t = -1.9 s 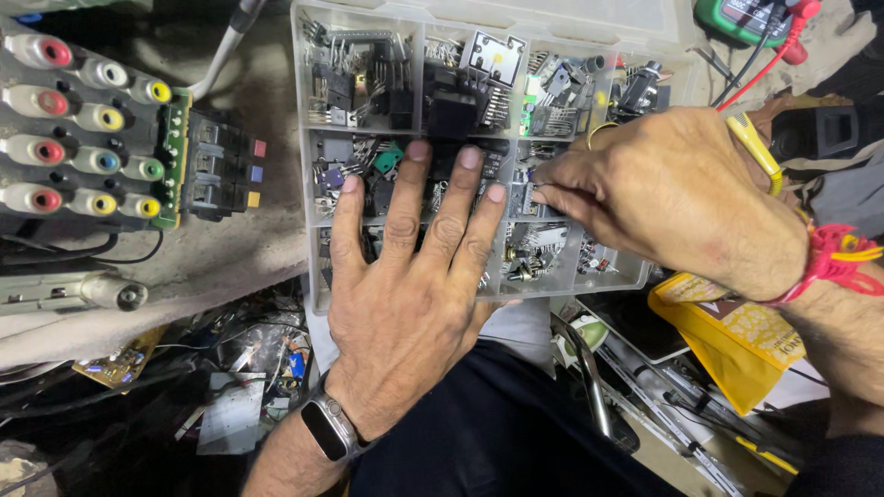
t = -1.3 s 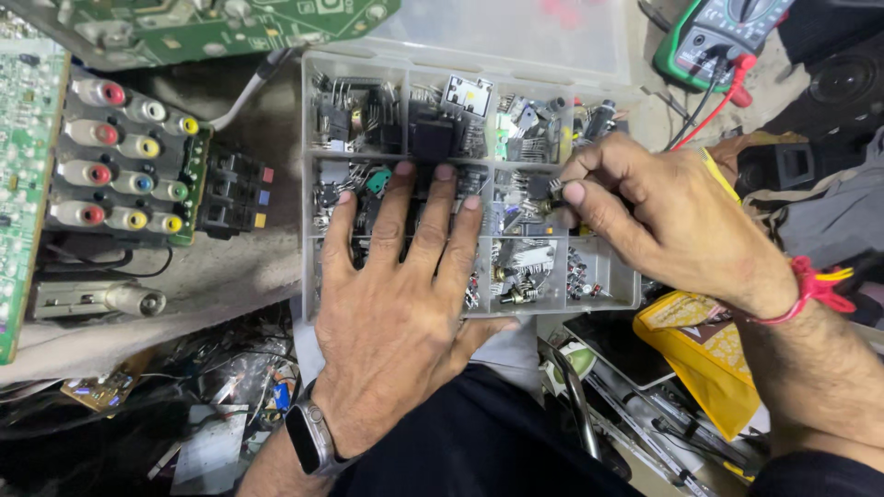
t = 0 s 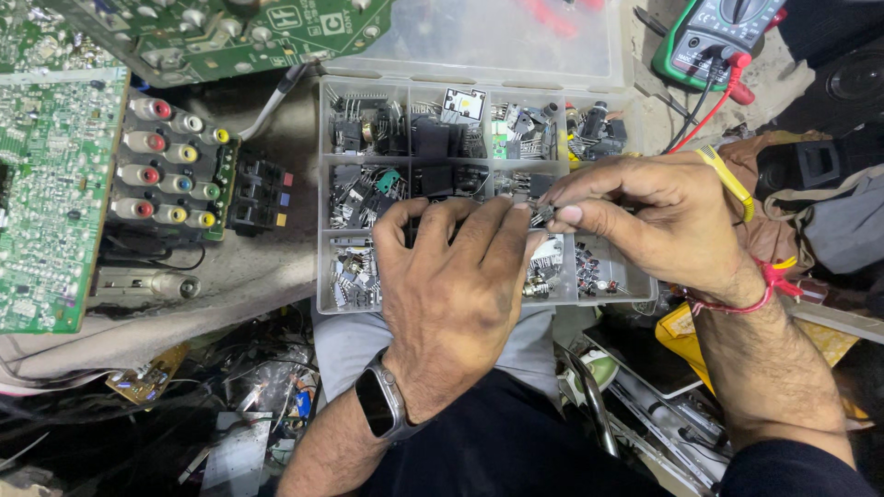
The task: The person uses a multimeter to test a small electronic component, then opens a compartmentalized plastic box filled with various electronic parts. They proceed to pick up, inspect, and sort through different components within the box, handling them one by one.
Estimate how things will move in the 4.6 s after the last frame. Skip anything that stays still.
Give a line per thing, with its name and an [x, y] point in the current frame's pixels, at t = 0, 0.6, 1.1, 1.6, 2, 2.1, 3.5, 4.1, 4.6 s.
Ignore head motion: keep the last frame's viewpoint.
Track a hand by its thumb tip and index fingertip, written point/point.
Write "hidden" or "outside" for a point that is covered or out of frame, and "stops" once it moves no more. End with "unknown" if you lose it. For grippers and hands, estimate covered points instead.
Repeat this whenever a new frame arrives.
left hand: [530, 248]/[519, 208] [507, 269]/[526, 211] [504, 263]/[516, 218] [506, 262]/[510, 214] [502, 263]/[500, 210] [504, 262]/[501, 206] [526, 275]/[499, 192] [527, 289]/[497, 202] [521, 296]/[495, 207]
right hand: [571, 208]/[563, 193] [580, 199]/[578, 186] [553, 222]/[553, 202] [548, 212]/[552, 193] [566, 233]/[550, 208] [560, 226]/[543, 201] [565, 235]/[551, 225] [577, 231]/[550, 207] [553, 232]/[528, 208]

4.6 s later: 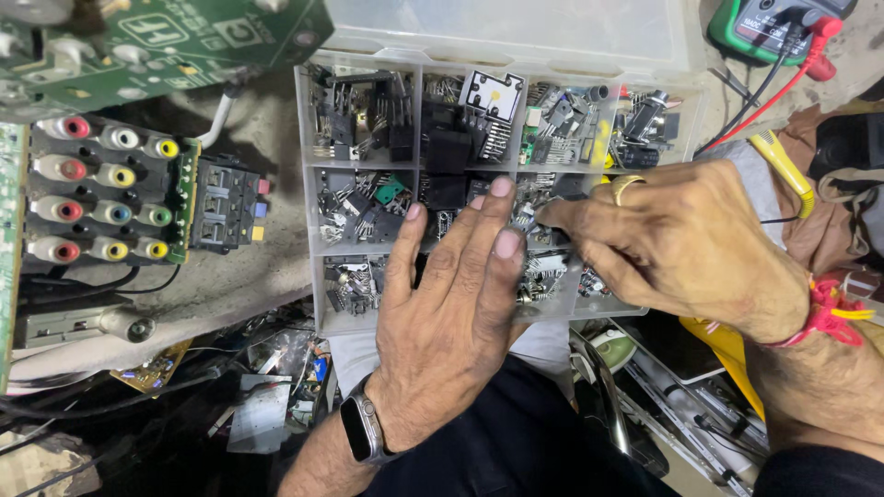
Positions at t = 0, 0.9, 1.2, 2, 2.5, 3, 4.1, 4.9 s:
right hand: [577, 237]/[549, 208] [586, 202]/[588, 186] [569, 211]/[559, 185] [554, 221]/[539, 184] [569, 230]/[549, 206] [585, 224]/[551, 186] [597, 228]/[584, 204] [590, 230]/[538, 186]

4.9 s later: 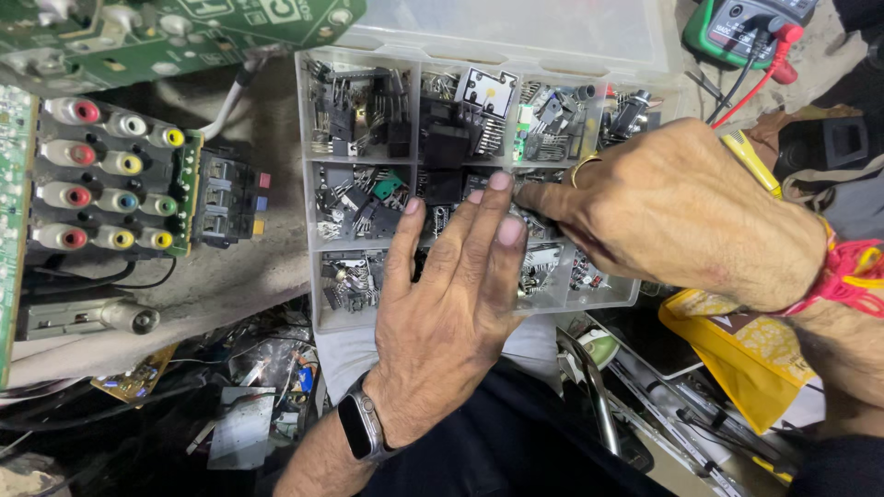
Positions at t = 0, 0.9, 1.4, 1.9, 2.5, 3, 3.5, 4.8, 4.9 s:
small square gray-black component: hidden hidden hidden hidden hidden [565, 193] [559, 191] [541, 177] [541, 178]
left hand: [521, 293]/[510, 220] [534, 311]/[506, 217] [524, 292]/[499, 216] [538, 317]/[504, 207] [539, 333]/[530, 198] [543, 339]/[525, 201] [541, 341]/[527, 203] stops
right hand: [584, 226]/[534, 185] [579, 221]/[551, 207] [605, 225]/[567, 204] [576, 215]/[556, 184] [569, 208]/[576, 186] [586, 212]/[566, 174] [582, 206]/[563, 167] [566, 182]/[532, 152] [567, 180]/[532, 151]

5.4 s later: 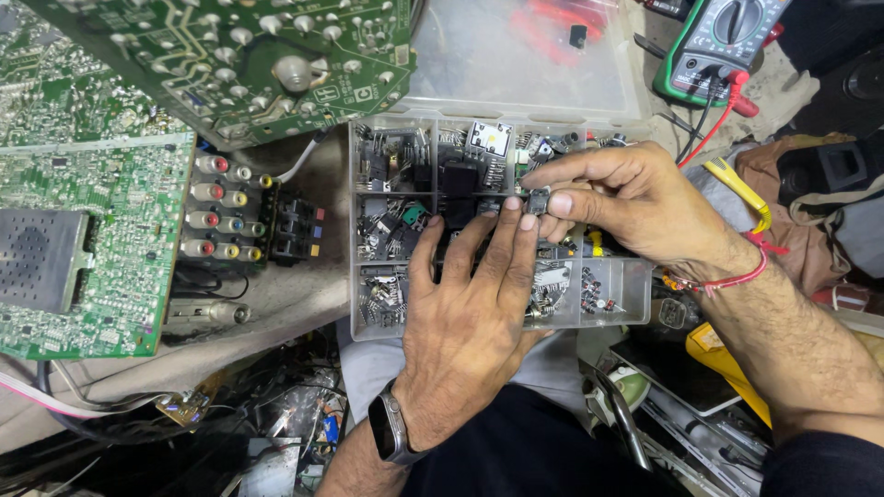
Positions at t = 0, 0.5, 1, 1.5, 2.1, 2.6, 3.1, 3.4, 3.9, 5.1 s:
small square gray-black component: [537, 202] [777, 220] hidden hidden hidden hidden hidden hidden hidden hidden
black audio jack socket: [622, 161] [622, 161] [622, 161] [622, 161] [622, 161] [622, 161] [641, 158] [645, 161] [721, 155] hidden
left hand: [546, 336]/[525, 217] [542, 319]/[501, 215] [562, 327]/[534, 216] [540, 332]/[543, 226] [565, 324]/[545, 231] [562, 328]/[543, 231] [538, 327]/[541, 226] [536, 327]/[539, 226] [546, 318]/[548, 226] [536, 287]/[544, 226]
right hand: [555, 204]/[527, 183] [787, 219]/[791, 208] [577, 283]/[583, 275] [719, 272]/[729, 270] [713, 218]/[721, 205] [638, 194]/[672, 160] [632, 187]/[638, 157] [649, 186]/[660, 169] [742, 176]/[749, 167] [683, 224]/[648, 168]

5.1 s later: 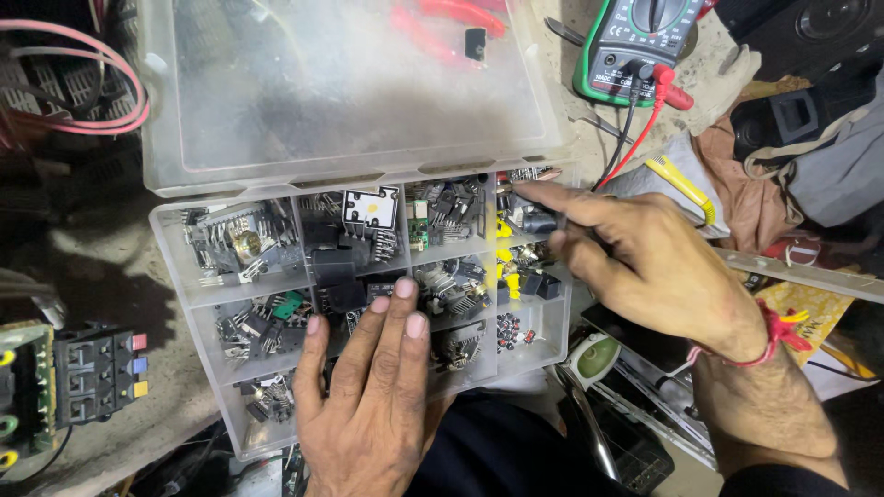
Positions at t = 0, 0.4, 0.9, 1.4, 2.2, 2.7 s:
small red and metal switch: hidden hidden hidden [538, 190] [536, 221] [536, 221]
left hand: [435, 355]/[411, 313] [453, 371]/[406, 316] [449, 376]/[408, 319] [453, 379]/[413, 320] [451, 393]/[413, 323] [455, 383]/[412, 323]
right hand: [584, 251]/[536, 191] [576, 249]/[523, 198] [530, 244]/[521, 207] [580, 191]/[580, 179] [567, 226]/[521, 186] [571, 214]/[560, 196]

